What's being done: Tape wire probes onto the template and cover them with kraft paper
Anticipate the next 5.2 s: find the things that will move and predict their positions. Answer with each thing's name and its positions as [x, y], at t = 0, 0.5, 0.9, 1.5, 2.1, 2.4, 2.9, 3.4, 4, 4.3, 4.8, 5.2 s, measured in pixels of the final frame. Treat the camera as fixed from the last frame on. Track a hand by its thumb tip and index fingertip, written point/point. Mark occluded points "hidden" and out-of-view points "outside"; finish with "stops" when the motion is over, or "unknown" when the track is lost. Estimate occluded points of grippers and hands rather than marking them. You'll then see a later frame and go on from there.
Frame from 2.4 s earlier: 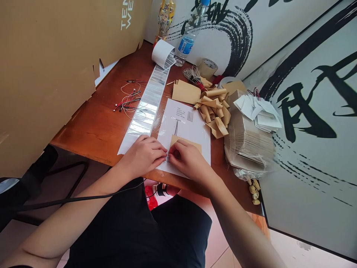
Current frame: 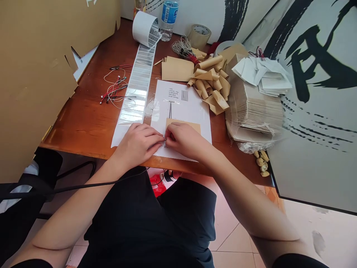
kraft backing paper sheet: [185, 125] [185, 125] [185, 125] [185, 125] [174, 126] [177, 128] [189, 130] [206, 132] [280, 123] [242, 57] hidden hidden
left hand: [162, 142]/[164, 141] [162, 142]/[164, 141] [161, 142]/[165, 142] [161, 141]/[164, 140] [160, 142]/[165, 142] [160, 142]/[164, 142] [160, 141]/[166, 140] [161, 141]/[166, 140] [160, 142]/[167, 140] [159, 141]/[163, 143] [121, 106]/[125, 102] [111, 69]/[113, 64]
right hand: [168, 138]/[168, 141] [169, 138]/[169, 141] [171, 136]/[169, 139] [168, 137]/[167, 140] [177, 131]/[177, 136] [185, 129]/[184, 133] [203, 130]/[200, 134] [224, 141]/[224, 145] [283, 134]/[284, 138] [253, 63]/[246, 70] [262, 34]/[257, 58] [196, 80]/[208, 96]

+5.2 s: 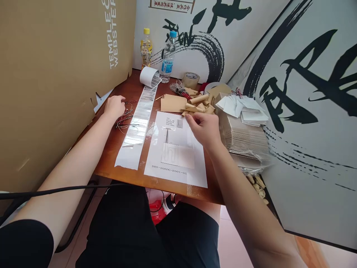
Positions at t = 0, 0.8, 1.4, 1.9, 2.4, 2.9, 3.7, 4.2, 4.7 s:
tangled bunch of thin wire probes: [125, 117] [122, 116] [130, 112] [137, 120] [138, 118] [136, 120] [134, 123] stops
left hand: [123, 104]/[125, 100] [114, 82]/[116, 81] [141, 97]/[142, 94] [147, 121]/[150, 111] [138, 102]/[141, 102] [144, 101]/[142, 115] [137, 113]/[145, 112] [140, 113]/[144, 110] [140, 120]/[143, 112]
right hand: [186, 116]/[196, 127] [187, 122]/[191, 133] [172, 124]/[173, 123] [153, 118]/[152, 126] [163, 113]/[163, 120] [175, 104]/[175, 108] [174, 113]/[173, 114] [169, 119]/[166, 120] [177, 102]/[176, 105]

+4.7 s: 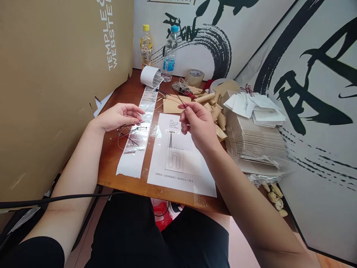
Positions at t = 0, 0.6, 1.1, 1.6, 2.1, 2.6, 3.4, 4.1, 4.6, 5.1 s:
tangled bunch of thin wire probes: [134, 128] [133, 130] [131, 128] [133, 132] [137, 129] [138, 127] [136, 130] [136, 131] [141, 125] [143, 120]
left hand: [141, 124]/[144, 115] [137, 115]/[137, 114] [126, 87]/[143, 110] [140, 120]/[140, 119] [123, 100]/[119, 105] [124, 97]/[121, 100] [143, 116]/[142, 119] [148, 113]/[145, 117] [144, 130]/[146, 118] [140, 121]/[138, 119]
right hand: [182, 105]/[181, 108] [180, 105]/[179, 107] [141, 113]/[149, 114] [140, 118]/[147, 121] [175, 107]/[181, 106] [175, 115]/[181, 112] [156, 108]/[162, 107] [151, 128]/[154, 125] [151, 105]/[154, 103] [157, 105]/[159, 105]

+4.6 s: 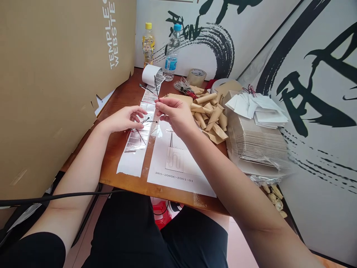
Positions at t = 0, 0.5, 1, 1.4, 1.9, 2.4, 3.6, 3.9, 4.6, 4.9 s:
tangled bunch of thin wire probes: [142, 124] [143, 119] [138, 118] [133, 119] [134, 110] [137, 111] [136, 116] [135, 118] [140, 118] [142, 117]
left hand: [145, 129]/[147, 117] [141, 120]/[139, 118] [141, 115]/[140, 116] [138, 107]/[137, 108] [124, 98]/[126, 95] [123, 105]/[128, 94] [129, 92]/[135, 103] [134, 94]/[138, 106] [124, 97]/[128, 99] [129, 125]/[127, 119]
right hand: [152, 104]/[155, 103] [158, 104]/[160, 105] [140, 101]/[143, 105] [136, 121]/[139, 118] [159, 99]/[164, 102] [155, 104]/[156, 102] [161, 117]/[161, 117] [149, 119]/[148, 120] [143, 92]/[147, 102] [158, 79]/[155, 95]

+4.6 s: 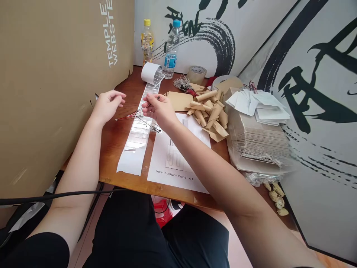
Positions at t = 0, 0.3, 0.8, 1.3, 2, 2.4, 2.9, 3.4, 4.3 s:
tangled bunch of thin wire probes: [139, 117] [141, 116] [142, 114] [135, 117] [135, 120] [133, 119] [134, 118] [141, 118] [144, 115]
left hand: [123, 96]/[127, 97] [128, 123]/[127, 118] [126, 108]/[126, 106] [121, 90]/[117, 88] [132, 98]/[126, 93] [130, 95]/[124, 92] [134, 100]/[131, 99] [140, 122]/[138, 117] [136, 104]/[129, 104]
right hand: [142, 90]/[146, 100] [157, 77]/[154, 93] [166, 85]/[163, 93] [141, 122]/[146, 120] [142, 120]/[142, 120] [140, 116]/[139, 114] [139, 113]/[141, 112] [145, 106]/[145, 106] [160, 109]/[158, 103]

